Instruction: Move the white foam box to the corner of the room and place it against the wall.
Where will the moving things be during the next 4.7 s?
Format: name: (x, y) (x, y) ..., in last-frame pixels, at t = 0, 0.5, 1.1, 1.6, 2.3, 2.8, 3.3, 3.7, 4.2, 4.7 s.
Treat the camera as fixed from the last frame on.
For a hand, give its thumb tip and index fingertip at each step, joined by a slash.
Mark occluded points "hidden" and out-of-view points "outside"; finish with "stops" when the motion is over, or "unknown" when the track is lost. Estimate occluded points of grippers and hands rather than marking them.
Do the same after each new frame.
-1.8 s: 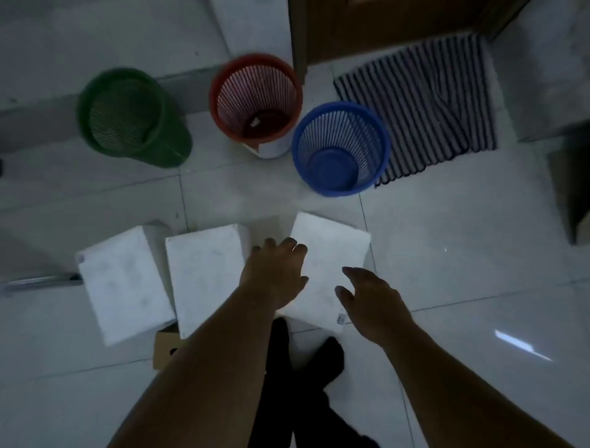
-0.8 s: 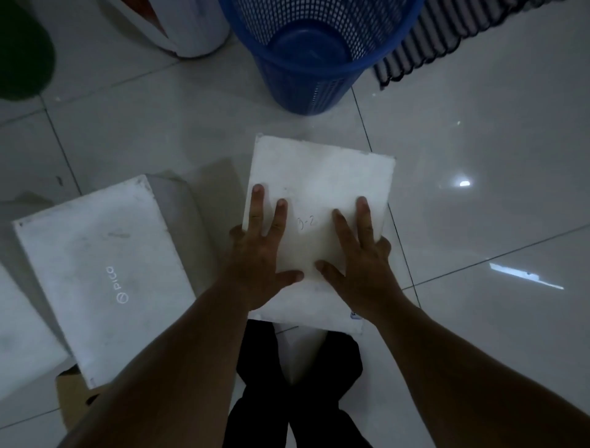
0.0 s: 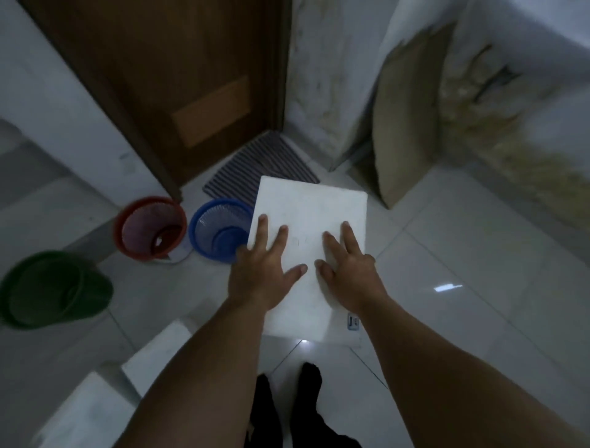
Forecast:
white foam box: (309, 257) outside outside outside outside outside outside outside outside outside
left hand: (307, 264)/(285, 221) outside/(584, 160) outside outside outside outside outside outside outside outside
right hand: (317, 258)/(328, 229) outside outside outside outside outside outside outside outside outside

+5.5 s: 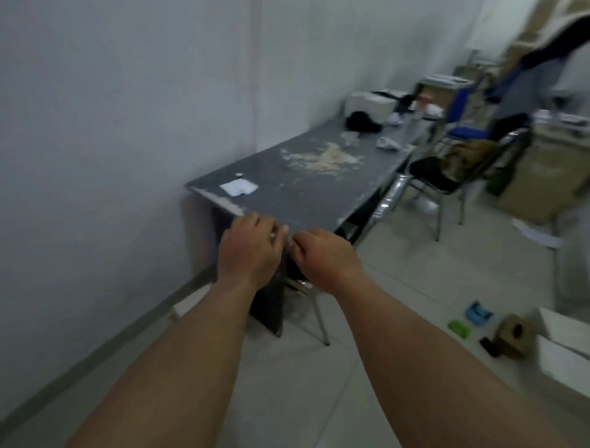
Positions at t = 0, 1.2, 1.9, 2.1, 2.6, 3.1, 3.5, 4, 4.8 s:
white foam box: hidden (581, 377) (581, 377) (581, 377) (581, 377) (584, 379) (585, 378) outside outside
left hand: (283, 228)/(269, 237) outside outside outside outside (573, 373)/outside (570, 372)/outside outside outside
right hand: (288, 240)/(298, 246) outside outside outside outside (578, 379)/outside (578, 377)/outside outside outside

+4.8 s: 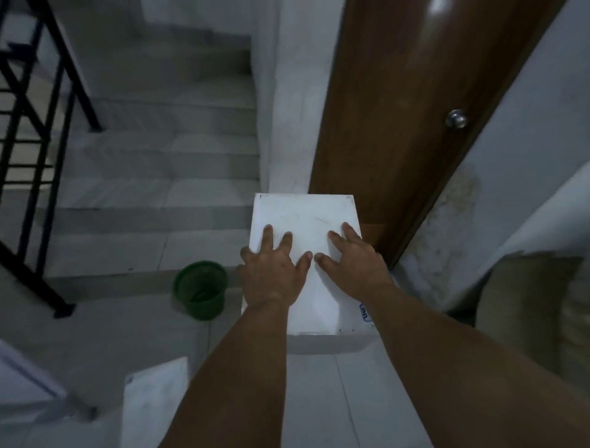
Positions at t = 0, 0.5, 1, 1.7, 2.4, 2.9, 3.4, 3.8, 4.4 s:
white foam box: (308, 260) (580, 312) outside outside hidden hidden hidden outside hidden
left hand: (312, 253)/(286, 228) outside/(570, 269) outside outside unknown
right hand: (317, 251)/(332, 227) outside outside unknown

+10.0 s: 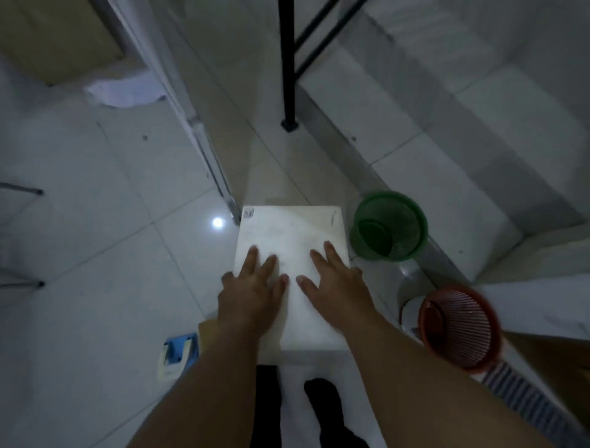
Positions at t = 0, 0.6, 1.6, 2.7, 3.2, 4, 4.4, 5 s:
white foam box: (293, 275) (19, 441) hidden hidden hidden outside outside outside
left hand: (286, 275)/(272, 251) outside unknown
right hand: (298, 275)/(312, 247) outside unknown

